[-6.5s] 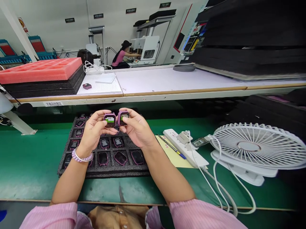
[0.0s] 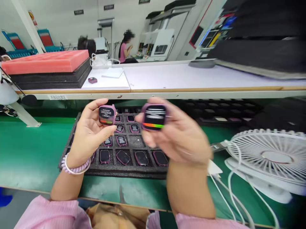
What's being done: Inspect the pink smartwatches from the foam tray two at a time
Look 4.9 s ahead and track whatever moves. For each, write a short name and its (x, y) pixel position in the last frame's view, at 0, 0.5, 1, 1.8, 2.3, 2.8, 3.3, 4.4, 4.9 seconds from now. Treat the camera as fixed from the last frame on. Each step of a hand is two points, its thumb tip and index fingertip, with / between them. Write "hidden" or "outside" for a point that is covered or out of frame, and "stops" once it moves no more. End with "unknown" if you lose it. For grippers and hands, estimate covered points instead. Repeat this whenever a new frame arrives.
pink smartwatch: (107, 114) (117, 113) (121, 117) hidden hidden hidden (98, 84) (98, 106) (77, 117)
pink smartwatch: hidden (134, 113) (136, 115) (156, 16) hidden hidden (129, 82) (125, 97) (148, 118)
left hand: (119, 127)/(105, 102) (120, 121)/(114, 104) (121, 118)/(119, 106) (110, 65)/(109, 24) (124, 39)/outside (131, 39)/outside (116, 96)/(105, 70) (101, 103)/(99, 85) unknown

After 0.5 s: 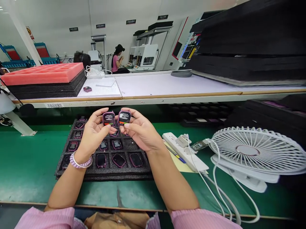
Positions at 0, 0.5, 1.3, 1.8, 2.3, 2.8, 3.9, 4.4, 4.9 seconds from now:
pink smartwatch: (109, 118) (112, 121) (96, 50) (96, 16) hidden (92, 96) (92, 110) (77, 120) (64, 128)
pink smartwatch: (124, 118) (126, 119) (127, 54) (132, 19) (132, 29) (116, 93) (114, 104) (135, 121) (151, 133)
left hand: (113, 125)/(108, 110) (114, 122)/(112, 112) (102, 79)/(100, 50) (111, 61)/(99, 24) (115, 62)/(99, 34) (108, 103)/(98, 82) (96, 110)/(93, 95) unknown
right hand: (122, 125)/(121, 111) (121, 120)/(122, 112) (128, 42)/(117, 50) (121, 52)/(116, 25) (122, 63)/(118, 33) (117, 103)/(110, 82) (118, 108)/(114, 92) unknown

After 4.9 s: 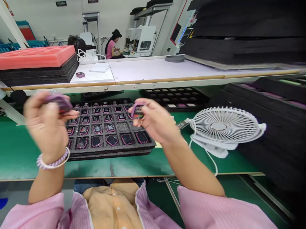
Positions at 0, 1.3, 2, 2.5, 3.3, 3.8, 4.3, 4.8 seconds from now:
pink smartwatch: (58, 104) (129, 146) stops
pink smartwatch: (138, 111) (144, 144) (144, 144) (144, 144) (144, 144) hidden hidden hidden
pink smartwatch: (67, 145) (67, 145) (67, 145) (67, 145) (68, 150) (96, 113) (94, 120) (92, 121)
pink smartwatch: (82, 143) (82, 143) (82, 143) (82, 143) (91, 162) (108, 116) (109, 122) (108, 121)
black foam tray of watches: (104, 125) (105, 125) (106, 137) stops
left hand: (73, 103)/(66, 96) (49, 126)/(63, 129) (44, 153)/(59, 146) (50, 162)/(54, 157) (71, 154)/(70, 144) (101, 116)/(99, 106) (98, 123)/(97, 112) (96, 122)/(94, 111)
right hand: (142, 108)/(137, 105) (147, 120)/(136, 121) (163, 140)/(150, 137) (121, 158)/(119, 149) (87, 164)/(90, 161) (108, 116)/(103, 107) (110, 121)/(103, 113) (109, 121)/(103, 111)

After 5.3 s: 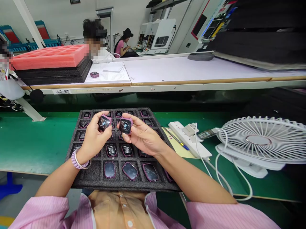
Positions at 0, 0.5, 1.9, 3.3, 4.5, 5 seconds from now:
pink smartwatch: (105, 123) (105, 124) (106, 125) (114, 128) stops
left hand: (110, 126)/(108, 113) (110, 128)/(109, 115) (112, 130)/(111, 116) (116, 129)/(114, 122) stops
right hand: (128, 127)/(121, 115) (130, 129)/(122, 120) (130, 131)/(121, 122) (124, 133)/(121, 122) (125, 134)/(122, 122) (124, 130)/(124, 122)

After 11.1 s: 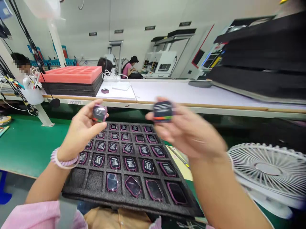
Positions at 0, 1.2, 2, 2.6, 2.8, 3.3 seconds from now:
pink smartwatch: (99, 114) (118, 99) (119, 67) (117, 73) (117, 79) (114, 94)
pink smartwatch: (163, 112) (134, 99) (139, 68) (134, 74) (134, 80) (128, 96)
left hand: (113, 125)/(105, 101) (118, 101)/(119, 86) (123, 81)/(119, 52) (121, 86)/(118, 59) (124, 91)/(119, 67) (124, 103)/(115, 84)
right hand: (147, 118)/(141, 106) (130, 102)/(131, 89) (144, 53)/(136, 59) (133, 87)/(131, 64) (132, 92)/(130, 71) (132, 108)/(125, 87)

